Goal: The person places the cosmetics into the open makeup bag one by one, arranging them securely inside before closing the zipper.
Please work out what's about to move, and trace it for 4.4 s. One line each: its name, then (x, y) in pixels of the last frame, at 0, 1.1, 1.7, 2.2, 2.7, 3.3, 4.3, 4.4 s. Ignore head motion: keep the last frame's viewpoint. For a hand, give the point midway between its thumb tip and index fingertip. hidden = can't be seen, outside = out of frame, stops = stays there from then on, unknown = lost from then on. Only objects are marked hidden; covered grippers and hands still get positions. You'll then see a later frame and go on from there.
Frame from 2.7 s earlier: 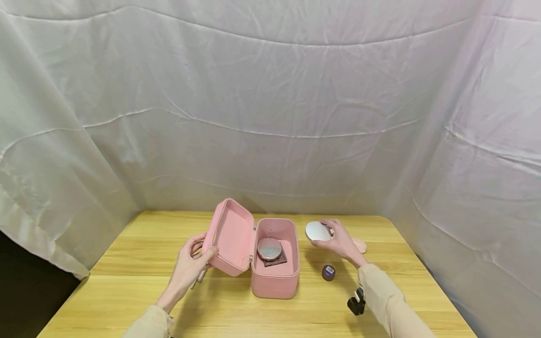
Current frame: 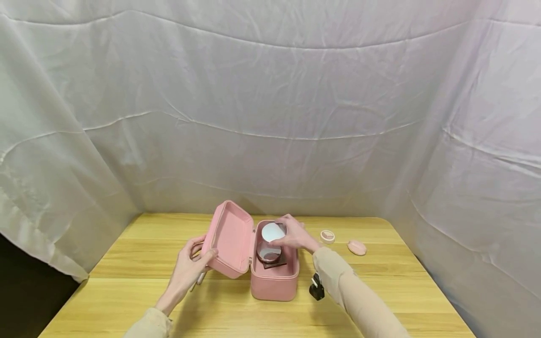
round powder jar with silver-white lid: (273, 233) (269, 247) stops
right hand: (273, 234) (273, 231) (278, 226) (300, 219) (328, 218) (335, 228) (329, 235) (329, 235)

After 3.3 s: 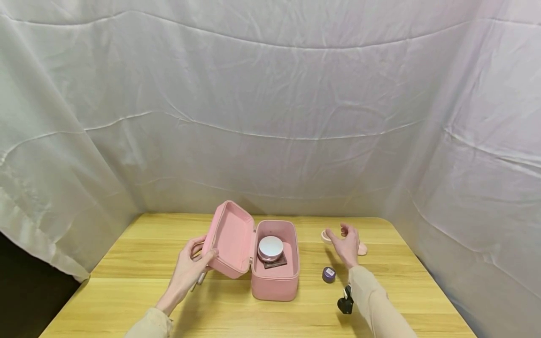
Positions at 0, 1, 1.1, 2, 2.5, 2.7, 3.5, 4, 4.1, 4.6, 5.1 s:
small white and peach compact: (325, 236) (327, 234) (327, 234) (327, 233) (328, 232) (328, 232) (322, 225) (312, 224) (311, 223) (302, 223) (290, 226)
right hand: (336, 228) (330, 235) (330, 235) (330, 235) (329, 234) (329, 232) (324, 226) (314, 225) (312, 224) (302, 225) (291, 226)

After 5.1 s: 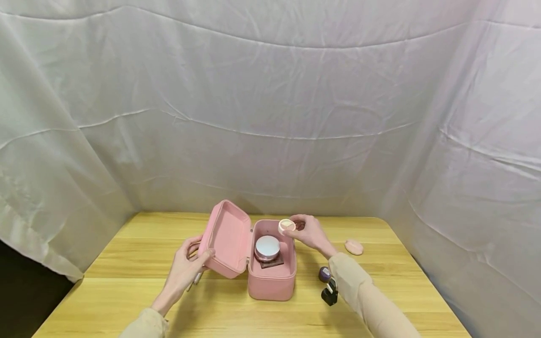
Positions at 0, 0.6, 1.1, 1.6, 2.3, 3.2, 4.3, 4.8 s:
small white and peach compact: (287, 226) (276, 228) (270, 230) (267, 241) stops
right hand: (288, 226) (278, 229) (271, 231) (272, 228) (283, 225) (314, 238) (329, 274) (327, 274)

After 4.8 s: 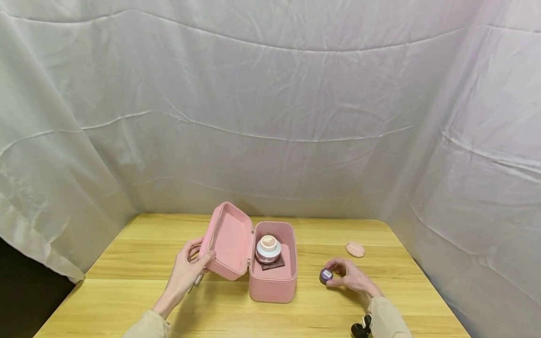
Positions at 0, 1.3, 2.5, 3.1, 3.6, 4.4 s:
small purple jar: (326, 276) (329, 264) (316, 246) (300, 242) (286, 246) (269, 254)
right hand: (328, 276) (332, 263) (318, 246) (302, 241) (287, 246) (271, 254)

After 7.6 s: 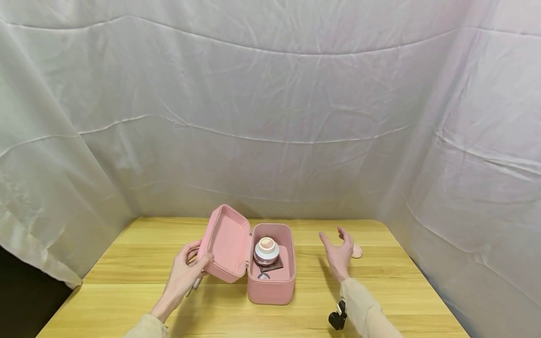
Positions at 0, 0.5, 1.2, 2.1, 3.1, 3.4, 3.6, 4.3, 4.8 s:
round pink powder puff: (357, 252) (355, 250) (353, 247) (350, 249) (341, 242) (335, 240) (331, 238) (308, 228) (292, 226)
right hand: (330, 230) (353, 235) (355, 245) (352, 252) (342, 243) (337, 241) (333, 238) (310, 229) (294, 228)

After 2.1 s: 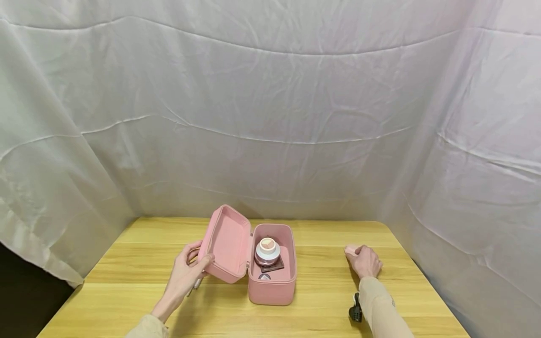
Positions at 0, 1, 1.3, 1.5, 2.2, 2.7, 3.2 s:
round pink powder puff: (351, 250) (342, 243) (336, 241) (332, 239) (309, 228) (293, 227) (282, 229)
right hand: (353, 253) (344, 244) (338, 242) (334, 239) (311, 230) (295, 229) (283, 231)

